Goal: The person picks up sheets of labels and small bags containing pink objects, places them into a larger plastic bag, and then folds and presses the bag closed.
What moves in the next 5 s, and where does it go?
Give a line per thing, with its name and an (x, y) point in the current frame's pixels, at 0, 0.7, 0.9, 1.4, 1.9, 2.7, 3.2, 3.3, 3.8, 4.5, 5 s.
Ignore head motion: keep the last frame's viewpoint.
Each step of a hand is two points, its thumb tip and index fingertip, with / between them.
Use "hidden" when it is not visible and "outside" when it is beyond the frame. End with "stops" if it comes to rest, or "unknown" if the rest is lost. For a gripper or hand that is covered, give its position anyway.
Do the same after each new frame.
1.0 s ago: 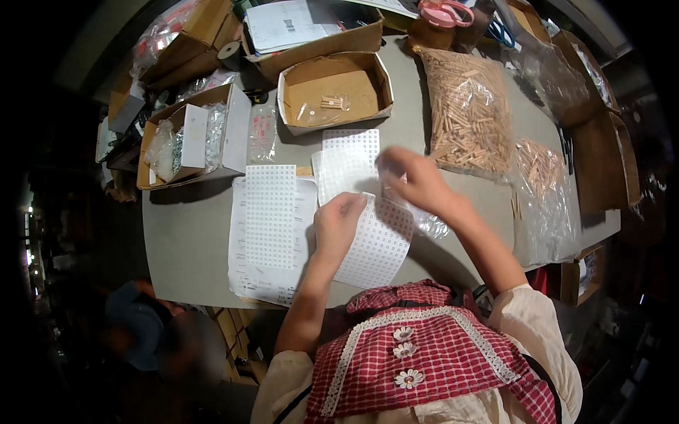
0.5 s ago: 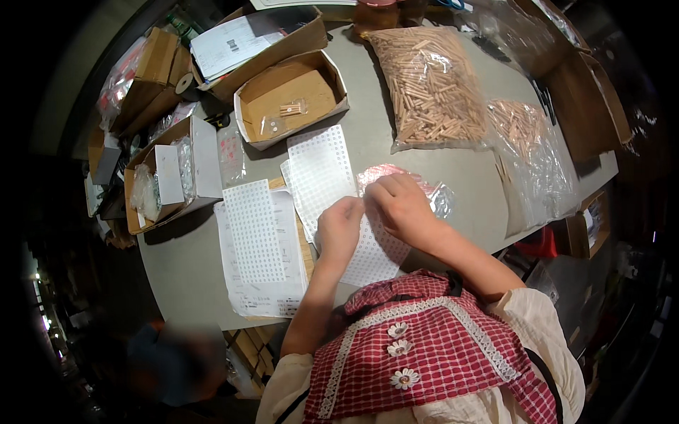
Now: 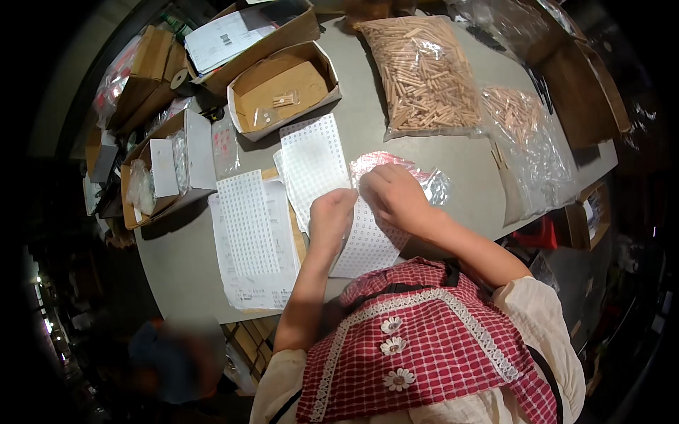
white sheet of small round labels: (368, 235) (371, 233) (374, 233) (379, 232) (380, 233) (376, 228) (374, 228) (375, 227) (373, 226) (351, 232) (363, 237)
small clear plastic bag: (436, 188) (436, 188) (436, 188) (436, 188) (436, 188) (430, 159) stops
small bag of wooden dowels: hidden hidden hidden hidden hidden hidden hidden (445, 137) (442, 134) (312, 106) (280, 88)
left hand: (353, 194)/(359, 203) (358, 194)/(360, 204) (362, 198)/(363, 201) (361, 198)/(362, 201) (365, 199)/(367, 207) (352, 202)/(355, 205) (349, 199)/(353, 202) (350, 199)/(353, 202) (348, 196)/(353, 199) (320, 200)/(321, 198) (357, 200)/(359, 201)
right hand: (373, 197)/(366, 185) (373, 196)/(372, 188) (375, 199)/(376, 192) (384, 199)/(384, 191) (386, 204)/(387, 198) (445, 163)/(442, 157) (445, 150)/(441, 144) (446, 148)/(443, 142) (446, 144)/(440, 135) (321, 101)/(321, 90) (376, 210)/(379, 201)

